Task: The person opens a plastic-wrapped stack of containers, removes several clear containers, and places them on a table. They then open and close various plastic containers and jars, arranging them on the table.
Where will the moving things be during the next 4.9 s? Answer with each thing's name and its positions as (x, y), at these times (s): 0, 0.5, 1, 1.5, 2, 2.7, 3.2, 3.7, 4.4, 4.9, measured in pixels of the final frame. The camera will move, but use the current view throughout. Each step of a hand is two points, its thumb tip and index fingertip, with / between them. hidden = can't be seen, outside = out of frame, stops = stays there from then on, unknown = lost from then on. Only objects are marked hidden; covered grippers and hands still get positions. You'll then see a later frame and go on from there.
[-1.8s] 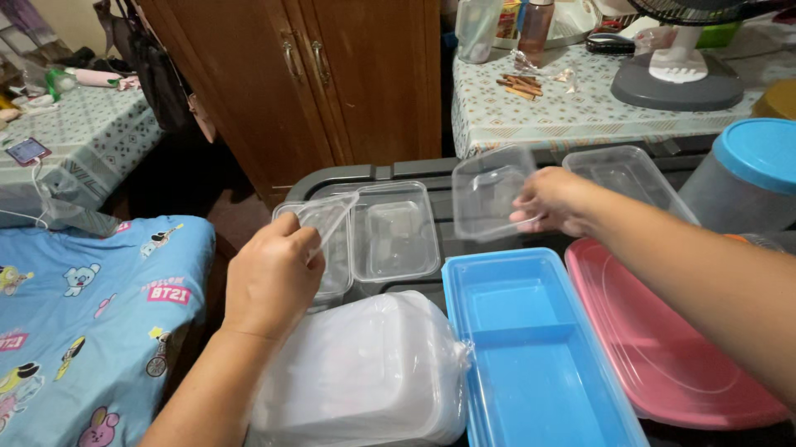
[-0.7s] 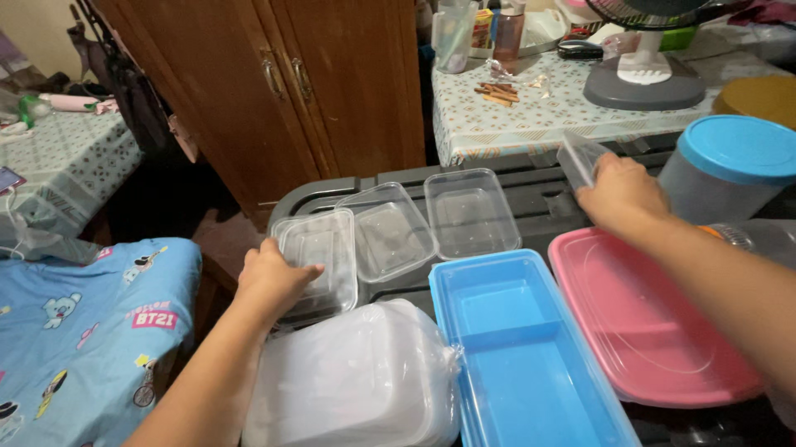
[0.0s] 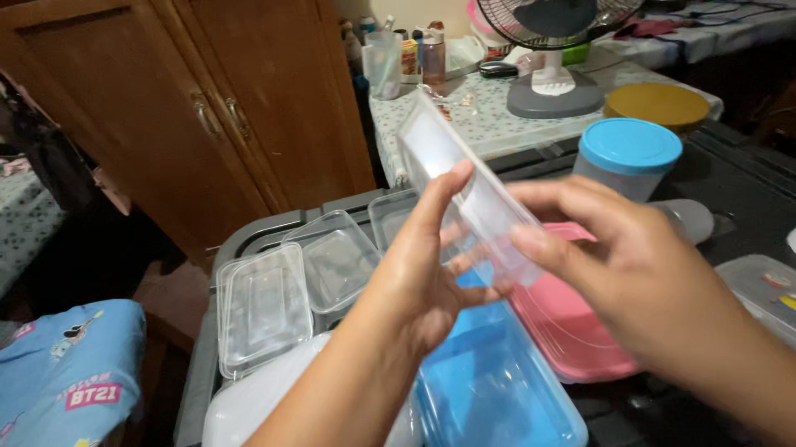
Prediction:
clear rectangular container: (333, 261) (333, 261) (333, 261) (333, 261) (333, 261) (333, 261) (310, 252) (337, 252) stops
clear rectangular container: (396, 217) (396, 217) (396, 217) (396, 217) (396, 217) (396, 217) (396, 217) (396, 237) (411, 233) (411, 233)
clear rectangular container: (463, 192) (498, 257) (519, 285) (481, 189) (484, 194) (490, 202) stops
small clear rectangular lid: (480, 180) (571, 233) (621, 272) (684, 280) (537, 216) (250, 306) (227, 318) (242, 320) stops
blue divided lunch box: (491, 372) (491, 372) (491, 372) (491, 372) (491, 372) (491, 372) (491, 372) (491, 372) (475, 373) (468, 378)
large clear rectangular lid: (491, 369) (491, 369) (491, 369) (491, 369) (491, 369) (491, 369) (491, 369) (491, 369) (476, 368) (468, 373)
left hand: (462, 166)/(475, 190) (511, 238)/(491, 243) (497, 266)/(519, 273) (466, 170)/(466, 181) (479, 209)/(474, 216) (240, 317)/(218, 327) (243, 330)/(198, 324) (284, 285)/(233, 258) (378, 338)/(363, 325) (448, 316)/(427, 269)
right hand: (527, 231)/(505, 207) (683, 228)/(628, 230) (740, 238)/(721, 231) outside/(788, 265) (619, 230)/(609, 218) (370, 294)/(372, 289) (335, 307)/(325, 295) (398, 265)/(395, 240) (565, 419)/(596, 427) (553, 419)/(570, 418)

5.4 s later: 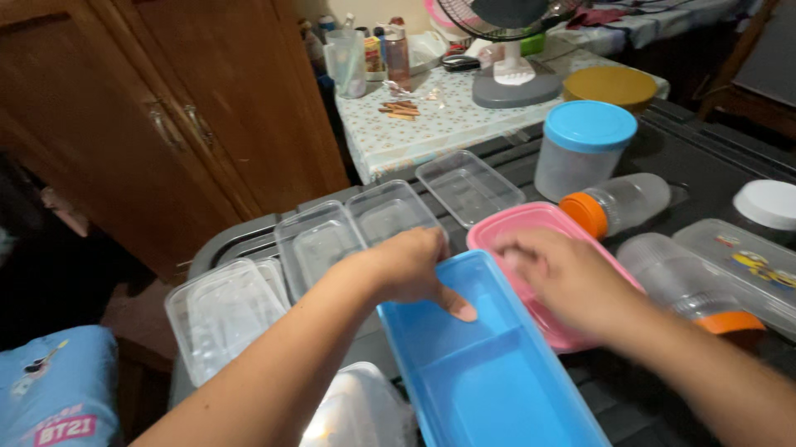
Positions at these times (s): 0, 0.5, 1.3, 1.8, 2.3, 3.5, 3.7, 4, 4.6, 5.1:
blue divided lunch box: (485, 360) (478, 346) (487, 338) (472, 354) (479, 368) stops
large clear rectangular lid: (485, 356) (480, 343) (490, 331) (374, 193) (201, 315) (220, 334) stops
pink divided lunch box: (553, 273) (553, 273) (553, 273) (553, 273) (553, 273) (587, 235) (542, 234) (543, 246) (552, 220) (565, 241)
clear rounded lid with oval pattern: (553, 268) (553, 268) (553, 268) (553, 268) (553, 268) (608, 199) (561, 200) (557, 204) (574, 183) (587, 191)
left hand: (462, 321)/(442, 270) (428, 340)/(392, 288) (438, 313)/(390, 278) (206, 111)/(231, 137) (170, 363)/(166, 346) (519, 254)/(472, 232) (505, 191)/(529, 212) (504, 203)/(548, 217) (498, 182)/(564, 195) (514, 214)/(560, 217)
right hand: (510, 264)/(500, 252) (472, 211)/(457, 250) (439, 225)/(449, 263) (455, 245)/(441, 247) (486, 257)/(474, 252) (647, 238)/(629, 202) (617, 259)/(590, 209) (646, 250)/(587, 213) (624, 221)/(603, 179) (641, 213)/(612, 199)

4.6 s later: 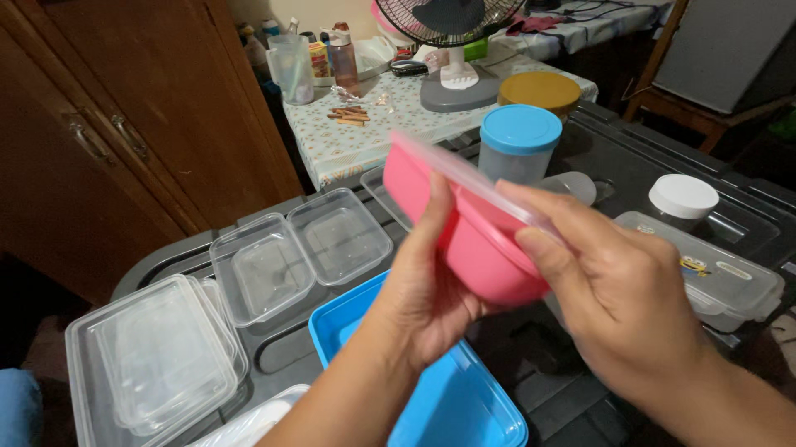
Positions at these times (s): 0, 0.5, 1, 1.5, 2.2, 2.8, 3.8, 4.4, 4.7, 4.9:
pink divided lunch box: (470, 223) (485, 243) (447, 236) (360, 274) (476, 264) (522, 263) (556, 237) stops
clear rounded lid with oval pattern: (479, 189) (491, 196) (459, 192) (534, 260) (619, 255) (654, 140) (698, 124) stops
small clear jar: (675, 217) (675, 217) (675, 217) (675, 217) (675, 217) (675, 217) (716, 176) (773, 182) outside outside
white jar lid: (684, 195) (684, 195) (684, 195) (684, 195) (684, 195) (684, 195) (719, 143) (793, 120) outside outside
frosted ribbed jar: (584, 258) (584, 258) (584, 258) (584, 258) (584, 258) (584, 258) (628, 206) hidden hidden hidden
orange jar lid: (557, 343) (557, 343) (557, 343) (557, 343) (557, 343) (557, 343) (662, 157) (570, 181) stops
left hand: (422, 189)/(490, 198) (441, 219)/(490, 219) (426, 209)/(453, 204) (306, 248)/(394, 231) (455, 256)/(450, 246) (472, 255)/(429, 252) (584, 159)/(543, 145) (764, 114)/(721, 146) outside/(752, 130) outside/(776, 120)
right hand: (530, 222)/(514, 183) (545, 214)/(525, 201) (525, 208)/(498, 194) (649, 211)/(616, 208) (711, 208)/(693, 208) (708, 140)/(684, 147) (701, 167)/(681, 155) (774, 186)/(672, 189) (771, 197)/(716, 156) (758, 207)/(749, 144)

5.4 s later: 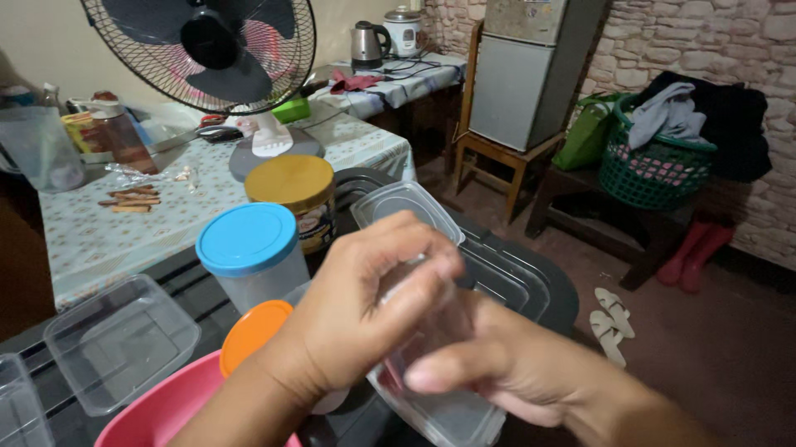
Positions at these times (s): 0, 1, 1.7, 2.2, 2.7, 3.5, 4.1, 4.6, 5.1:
small clear jar: (429, 325) (433, 255) (417, 285) (437, 285) (447, 286) (442, 291) stops
white jar lid: (404, 276) (411, 244) (388, 285) (411, 273) (395, 299) (387, 318) stops
clear snap-lock box: (442, 416) (442, 416) (442, 416) (442, 416) (442, 416) (433, 412) (430, 427) (441, 416) (447, 426)
Minions snap-lock lid: (442, 405) (442, 405) (442, 405) (442, 405) (442, 405) (431, 398) (425, 406) (436, 395) (441, 402)
left hand: (451, 280)/(456, 269) (423, 283)/(412, 199) (395, 233)/(409, 299) (423, 298)/(409, 221) (399, 302)/(374, 256) (417, 424)/(389, 418) (389, 366)/(375, 392) (401, 413)/outside (386, 373)/(346, 384)
right hand: (431, 377)/(393, 317) (404, 307)/(419, 221) (432, 301)/(406, 230) (417, 322)/(432, 237) (437, 306)/(451, 264) (459, 315)/(467, 318) (413, 346)/(422, 368) (421, 334)/(426, 315) (470, 373)/(483, 378)

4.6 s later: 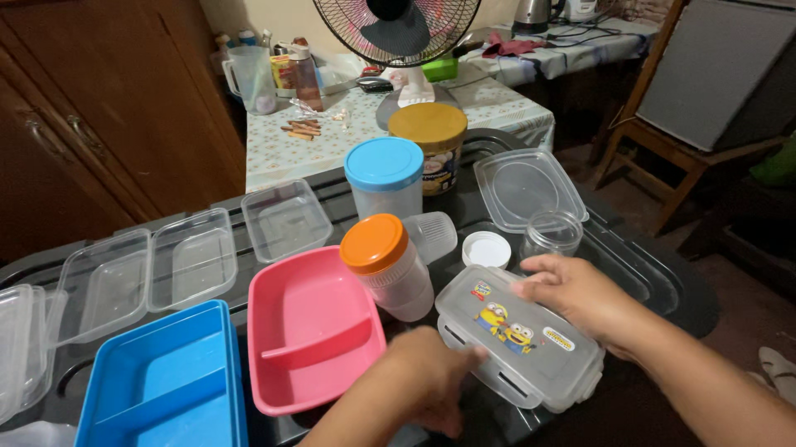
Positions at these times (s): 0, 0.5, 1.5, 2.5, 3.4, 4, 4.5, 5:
clear snap-lock box: (519, 348) (524, 351) (493, 373) (486, 372) stops
Minions snap-lock lid: (519, 333) (523, 336) (492, 353) (530, 286) (624, 301) (606, 308) stops
frosted ribbed jar: (398, 282) (398, 282) (398, 282) (409, 280) (411, 306) (438, 307) (406, 299) (395, 263)
orange jar lid: (373, 242) (373, 242) (373, 242) (362, 257) (412, 259) (419, 281) (377, 258) (363, 238)
left hand: (477, 348)/(448, 374) (474, 306)/(436, 304) (453, 334)/(414, 336) (404, 290)/(336, 228) (423, 317)/(402, 226) (453, 330)/(408, 243) (415, 261)/(359, 260) (390, 221)/(361, 226)
right hand: (516, 287)/(526, 275) (559, 337)/(570, 351) (517, 288)/(535, 311) (604, 244)/(581, 263) (582, 340)/(594, 316) (417, 338)/(412, 256) (391, 332)/(394, 275) (390, 309)/(388, 226)

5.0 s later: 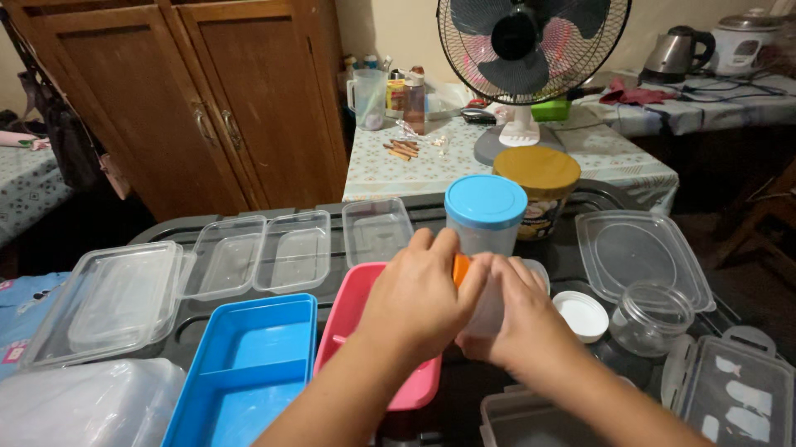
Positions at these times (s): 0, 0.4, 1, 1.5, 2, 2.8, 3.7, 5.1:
frosted ribbed jar: (485, 302) (475, 300) (516, 287) (495, 328) (505, 347) stops
orange jar lid: (459, 271) (432, 309) (426, 264) (412, 322) (408, 321) stops
frosted ribbed jar: (535, 276) (535, 276) (535, 276) (535, 276) (495, 286) (515, 261) (532, 246) (517, 270)
orange jar lid: hidden hidden (456, 287) (456, 287) (457, 286) (472, 203) (480, 245) (460, 288)
left hand: (485, 259)/(452, 257) (452, 243)/(440, 275) (459, 239)/(440, 257) (425, 350)/(395, 307) (416, 335)/(392, 285) (491, 193)/(472, 193) (508, 263)/(485, 237) (484, 215)/(462, 182)
right hand: (463, 342)/(476, 262) (481, 335)/(472, 255) (512, 328)/(535, 248) (493, 373)/(485, 285) (515, 309)/(492, 254) (505, 297)/(488, 223) (535, 286)/(516, 203) (564, 273)/(558, 234)

